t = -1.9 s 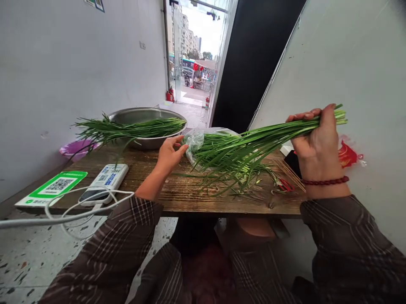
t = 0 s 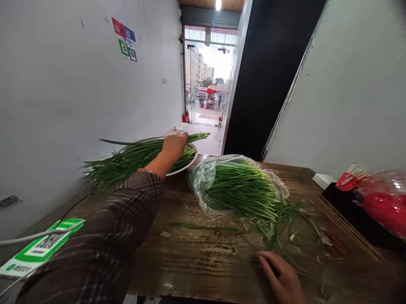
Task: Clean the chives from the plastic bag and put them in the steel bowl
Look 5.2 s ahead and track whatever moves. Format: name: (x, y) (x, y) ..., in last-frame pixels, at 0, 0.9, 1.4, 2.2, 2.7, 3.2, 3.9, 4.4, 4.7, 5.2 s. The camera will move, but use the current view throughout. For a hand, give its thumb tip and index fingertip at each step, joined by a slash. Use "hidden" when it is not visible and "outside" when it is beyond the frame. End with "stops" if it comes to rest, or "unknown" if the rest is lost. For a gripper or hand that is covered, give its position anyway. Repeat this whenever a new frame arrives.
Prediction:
large bunch of chives: (155, 149) (142, 170) (142, 170) hidden hidden hidden hidden hidden hidden hidden
small bunch of chives: (206, 227) (206, 227) (206, 227) (206, 227) (233, 243) (219, 225) (223, 199) (233, 197) (240, 207) (260, 203)
left hand: (183, 141)/(185, 138) (234, 197)/(236, 176) (195, 180)/(193, 173) (227, 207)/(228, 203) (234, 230)/(233, 232) (225, 208)/(224, 216) (211, 195)/(210, 200) (189, 181)/(192, 186) (214, 187)/(214, 182) (234, 205)/(234, 200)
right hand: (261, 262)/(255, 259) (258, 272)/(252, 266) (249, 234)/(246, 220) (227, 232)/(227, 220) (242, 232)/(239, 231) (243, 219)/(240, 214) (276, 192)/(274, 192) (269, 192)/(264, 193) (238, 203)/(234, 205) (247, 198)/(242, 197)

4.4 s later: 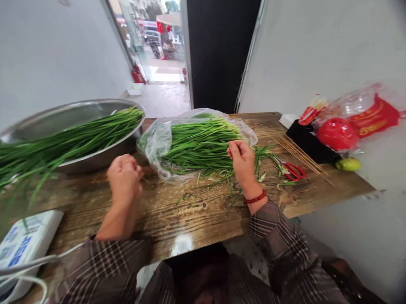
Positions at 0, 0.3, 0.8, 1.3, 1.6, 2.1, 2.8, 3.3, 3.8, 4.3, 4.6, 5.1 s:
small bunch of chives: (171, 162) (175, 172) (195, 161) (187, 167) (189, 167) (181, 169) (184, 170) (178, 157) (191, 167) (195, 172) (199, 173) (196, 169)
left hand: (131, 156)/(140, 160) (162, 155)/(162, 149) (196, 167)/(198, 162) (194, 173)/(190, 171) (194, 172)/(192, 168) (189, 168)/(187, 157) (192, 172)/(189, 164) (176, 163)/(180, 156) (187, 171)/(188, 160) (198, 172)/(199, 170) (202, 174)/(203, 179) (199, 172)/(198, 182)
right hand: (231, 144)/(227, 146) (198, 165)/(195, 168) (207, 157)/(202, 157) (213, 121)/(212, 111) (208, 140)/(206, 133) (219, 158)/(214, 145) (221, 146)/(222, 144) (235, 143)/(232, 141) (208, 164)/(209, 169) (207, 168)/(210, 176) (211, 161)/(211, 173) (206, 170)/(201, 156)

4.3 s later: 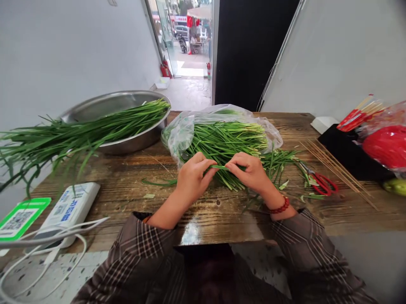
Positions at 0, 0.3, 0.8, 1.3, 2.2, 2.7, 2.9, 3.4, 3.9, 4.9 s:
small bunch of chives: (213, 167) (216, 169) (214, 164) (211, 166) (213, 168) (216, 167) (219, 172) (199, 158) (173, 153) (226, 159)
left hand: (216, 168)/(217, 166) (219, 170)/(219, 176) (217, 168)/(214, 178) (216, 167)/(208, 177) (217, 169)/(210, 178) (218, 170)/(212, 179) (218, 173)/(219, 173) (205, 161)/(206, 159) (175, 152)/(177, 142) (224, 160)/(227, 158)
right hand: (226, 165)/(228, 173) (231, 158)/(229, 171) (224, 166)/(220, 152) (246, 159)/(244, 160) (278, 142)/(280, 139) (226, 168)/(226, 169) (227, 164)/(228, 170) (277, 137)/(280, 147) (245, 155)/(245, 157) (246, 154)/(242, 154)

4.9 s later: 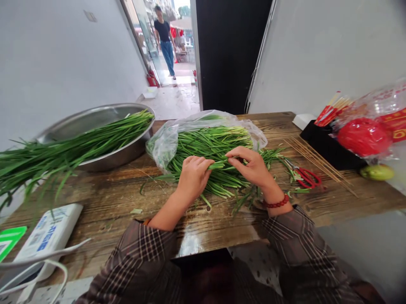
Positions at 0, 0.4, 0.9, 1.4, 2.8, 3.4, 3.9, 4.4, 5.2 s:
small bunch of chives: (213, 165) (201, 161) (210, 166) (209, 165) (211, 169) (215, 172) (204, 165) (212, 169) (205, 171)
left hand: (211, 167)/(214, 164) (206, 163)/(206, 169) (210, 167)/(213, 165) (213, 167)/(217, 164) (213, 171)/(207, 181) (214, 174)/(210, 181) (208, 167)/(202, 178) (214, 172)/(207, 181) (218, 172)/(213, 181)
right hand: (231, 159)/(227, 159) (237, 151)/(234, 144) (227, 156)/(225, 156) (226, 162)/(222, 162) (241, 153)/(233, 156) (220, 166)/(218, 169) (254, 151)/(249, 148) (225, 165)/(226, 169) (219, 171)/(218, 175)

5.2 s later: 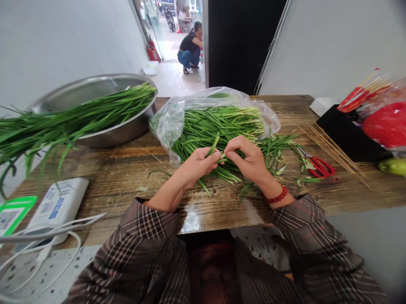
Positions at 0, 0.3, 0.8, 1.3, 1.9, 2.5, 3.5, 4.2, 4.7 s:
small bunch of chives: (213, 152) (209, 151) (181, 130) (81, 136) (200, 155) (228, 168) (222, 152) (227, 157) (220, 152)
left hand: (227, 153)/(219, 163) (223, 149)/(219, 161) (190, 129)/(195, 138) (47, 135)/(93, 118) (217, 143)/(222, 139) (240, 169)/(238, 173) (227, 154)/(222, 164) (229, 159)/(226, 163) (221, 155)/(223, 151)
right hand: (227, 153)/(226, 157) (243, 138)/(242, 142) (209, 180)/(213, 179) (227, 185)/(225, 185) (262, 176)/(260, 173) (264, 174)/(260, 170) (231, 156)/(233, 160) (240, 159)/(239, 155) (269, 145)/(262, 154)

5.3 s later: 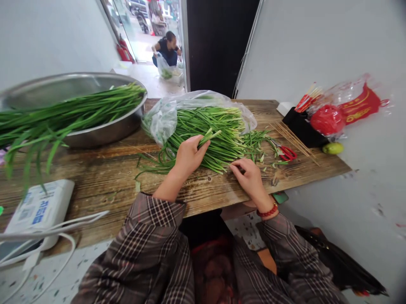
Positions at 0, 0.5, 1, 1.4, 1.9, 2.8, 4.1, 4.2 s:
small bunch of chives: (203, 141) (211, 150) (213, 153) (210, 148) (208, 147) (213, 153) (210, 151) (210, 151)
left hand: (209, 142)/(204, 150) (219, 153)/(216, 159) (217, 155)/(214, 159) (215, 151)/(211, 156) (213, 149)/(209, 155) (217, 155)/(215, 158) stops
right hand: (230, 167)/(230, 169) (235, 154)/(230, 158) (222, 155)/(220, 156) (240, 148)/(236, 152) (225, 156)/(223, 154) (227, 160)/(228, 160) (228, 152)/(230, 146) (232, 152)/(235, 146)

